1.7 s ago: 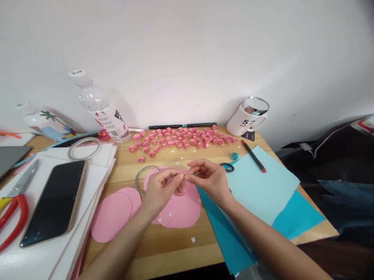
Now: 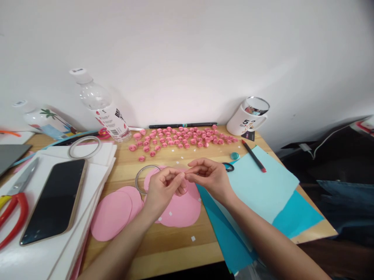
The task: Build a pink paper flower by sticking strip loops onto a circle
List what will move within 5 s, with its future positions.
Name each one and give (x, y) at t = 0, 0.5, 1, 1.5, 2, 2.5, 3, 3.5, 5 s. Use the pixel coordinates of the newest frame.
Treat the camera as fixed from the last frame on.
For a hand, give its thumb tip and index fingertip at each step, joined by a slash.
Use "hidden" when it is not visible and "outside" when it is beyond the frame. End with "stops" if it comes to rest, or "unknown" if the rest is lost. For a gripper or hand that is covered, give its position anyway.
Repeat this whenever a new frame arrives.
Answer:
left hand: (185, 174)/(184, 180) (182, 172)/(180, 178) (180, 171)/(179, 177) (182, 173)/(181, 177) (183, 174)/(181, 178) (183, 173)/(181, 178) (184, 173)/(183, 177) (184, 174)/(183, 179) (190, 183)/(185, 195)
right hand: (187, 178)/(190, 167) (189, 174)/(183, 172) (188, 173)/(184, 173) (186, 177)/(184, 176) (186, 176)/(182, 175) (186, 175)/(182, 175) (185, 175)/(185, 177) (186, 177)/(185, 169) (183, 194)/(193, 182)

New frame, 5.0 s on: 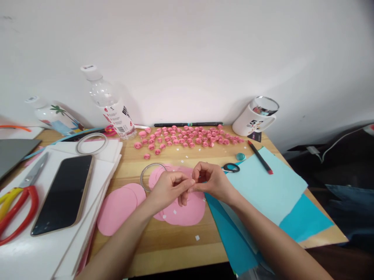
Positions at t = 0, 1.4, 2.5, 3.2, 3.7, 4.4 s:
pink paper spiral strip: (191, 184) (189, 185) (186, 186) (189, 185) (193, 191) (190, 195)
left hand: (196, 181)/(190, 193) (189, 171)/(192, 179) (189, 172)/(192, 175) (192, 179)/(192, 190) (200, 192)/(194, 201) (189, 173)/(189, 185)
right hand: (189, 192)/(198, 181) (196, 169)/(195, 167) (194, 175)/(199, 171) (190, 187)/(199, 177) (187, 211)/(193, 178) (192, 176)/(186, 173)

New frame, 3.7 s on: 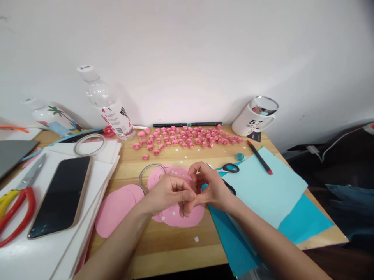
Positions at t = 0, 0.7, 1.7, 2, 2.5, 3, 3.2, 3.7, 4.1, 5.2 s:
pink paper spiral strip: (192, 192) (189, 196) (192, 189) (189, 190) (189, 193) (188, 189) (189, 189) (188, 190) (187, 188) (186, 186)
left hand: (199, 194)/(193, 203) (188, 174)/(187, 187) (189, 175)/(194, 166) (189, 176)/(192, 170) (190, 174)/(191, 181) (187, 171)/(192, 171) (189, 173)/(192, 175) (188, 172)/(192, 175) (189, 172)/(192, 173) (185, 172)/(188, 177)
right hand: (186, 213)/(192, 179) (190, 177)/(185, 174) (197, 169)/(199, 164) (197, 170)/(201, 167) (193, 174)/(196, 171) (194, 170)/(191, 165) (194, 170)/(194, 167) (193, 172)/(193, 168) (194, 170)/(193, 166) (195, 167)/(195, 165)

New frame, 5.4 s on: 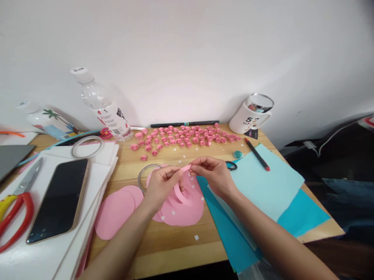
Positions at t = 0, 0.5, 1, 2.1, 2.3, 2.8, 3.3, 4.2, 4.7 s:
pink paper spiral strip: (185, 185) (183, 183) (182, 184) (178, 180) (188, 179) (190, 182) (190, 183) (191, 183) (188, 182)
thin silvery tape ring: (151, 179) (151, 179) (151, 179) (142, 188) stops
left hand: (184, 172)/(187, 176) (183, 171)/(187, 172) (185, 172)/(189, 171) (167, 166)/(169, 159) (188, 175)/(186, 168) (189, 176)/(192, 168) (190, 175)/(195, 171) (187, 174)/(189, 168) (184, 171)/(187, 168)

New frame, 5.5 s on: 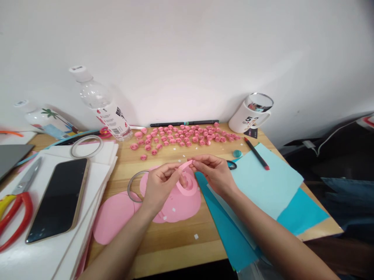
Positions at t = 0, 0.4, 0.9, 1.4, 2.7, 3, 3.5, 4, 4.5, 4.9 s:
pink paper spiral strip: (187, 180) (191, 182) (188, 180) (189, 180) (186, 170) (184, 172) (184, 173) (184, 174) stops
left hand: (183, 170)/(186, 166) (185, 172)/(187, 169) (184, 171)/(186, 168) (185, 172)/(188, 168) (181, 174)/(185, 165) (192, 199)/(201, 201) unknown

